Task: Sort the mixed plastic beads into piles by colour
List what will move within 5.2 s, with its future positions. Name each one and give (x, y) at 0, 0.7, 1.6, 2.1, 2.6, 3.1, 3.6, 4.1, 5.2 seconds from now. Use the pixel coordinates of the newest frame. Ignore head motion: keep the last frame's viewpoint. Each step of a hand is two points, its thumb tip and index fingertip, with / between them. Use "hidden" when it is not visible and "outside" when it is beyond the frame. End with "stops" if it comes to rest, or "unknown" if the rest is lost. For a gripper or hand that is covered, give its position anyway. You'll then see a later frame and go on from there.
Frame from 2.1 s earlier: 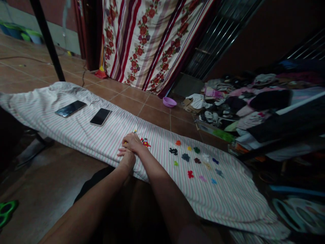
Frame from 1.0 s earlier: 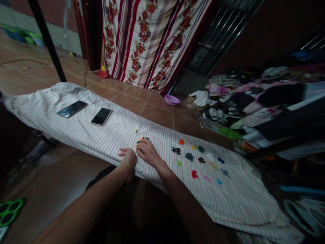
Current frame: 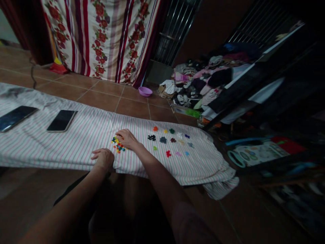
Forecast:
pile of mixed colourful beads: (118, 144) (117, 142) (116, 139) (116, 139) (119, 141) (118, 141) (117, 140) (115, 138) (121, 138)
left hand: (106, 155)/(102, 152) (111, 157)/(105, 151) (107, 152)/(104, 153) (105, 143)/(98, 138) (108, 143)/(104, 138) stops
right hand: (117, 136)/(115, 137) (112, 149)/(114, 136) (116, 142)/(119, 134) (122, 139)/(121, 134) (129, 138)/(125, 133) (124, 140)/(119, 141) (121, 138)/(118, 138) (113, 144)/(111, 137) (110, 143)/(108, 139)

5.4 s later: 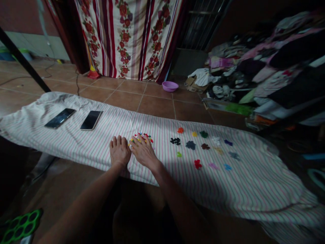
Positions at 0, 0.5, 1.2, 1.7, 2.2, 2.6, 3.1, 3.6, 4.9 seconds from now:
right hand: (131, 149)/(128, 142) (141, 151)/(137, 142) (147, 144)/(143, 141) (138, 149)/(137, 140) (139, 148)/(139, 138) (139, 153)/(138, 143) (142, 152)/(140, 145) (147, 140)/(142, 136) (151, 140)/(145, 139)

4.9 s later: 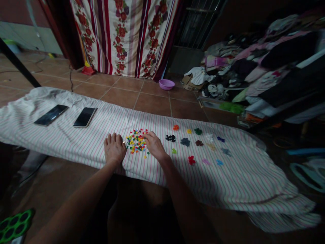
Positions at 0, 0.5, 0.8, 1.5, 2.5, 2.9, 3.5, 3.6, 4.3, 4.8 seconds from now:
small yellow bead: hidden hidden hidden (146, 143) (164, 131) (193, 129) (189, 131) (189, 131) (190, 131) hidden

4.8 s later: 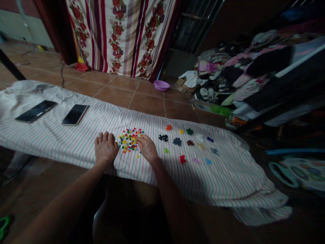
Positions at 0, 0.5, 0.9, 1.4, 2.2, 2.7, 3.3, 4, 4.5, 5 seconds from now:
small yellow bead: hidden (138, 140) (138, 139) (146, 133) (186, 131) (183, 130) (183, 131) (182, 132) hidden hidden
right hand: (139, 141)/(134, 140) (139, 142)/(136, 141) (138, 142)/(136, 141) (148, 136)/(145, 134) (186, 132)/(185, 130) (186, 131)/(183, 130) (186, 132)/(182, 129) (145, 140)/(141, 138) (135, 139)/(132, 138) (137, 139)/(132, 137)

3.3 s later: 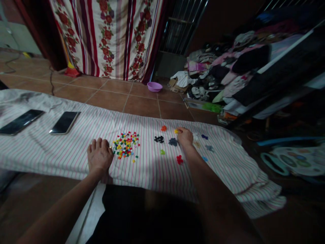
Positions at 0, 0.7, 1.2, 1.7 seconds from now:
right hand: (180, 132)/(177, 129) (139, 143)/(135, 141) (130, 143)/(126, 142) (131, 143)/(126, 142)

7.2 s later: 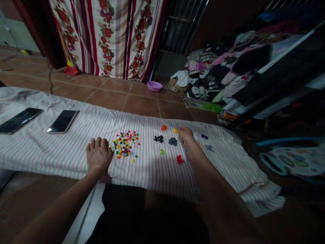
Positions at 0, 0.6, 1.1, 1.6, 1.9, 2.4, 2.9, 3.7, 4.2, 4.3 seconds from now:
small yellow bead: hidden hidden (125, 142) (125, 138) (128, 135) (150, 130) (177, 125) (175, 129) stops
right hand: (178, 132)/(178, 128) (141, 138)/(137, 136) (126, 142)/(127, 142) (127, 140)/(126, 142) (130, 139)/(128, 138) (152, 135)/(148, 131) (180, 129)/(176, 126) (178, 131)/(173, 128) (168, 125)/(163, 122) (155, 129)/(151, 125)

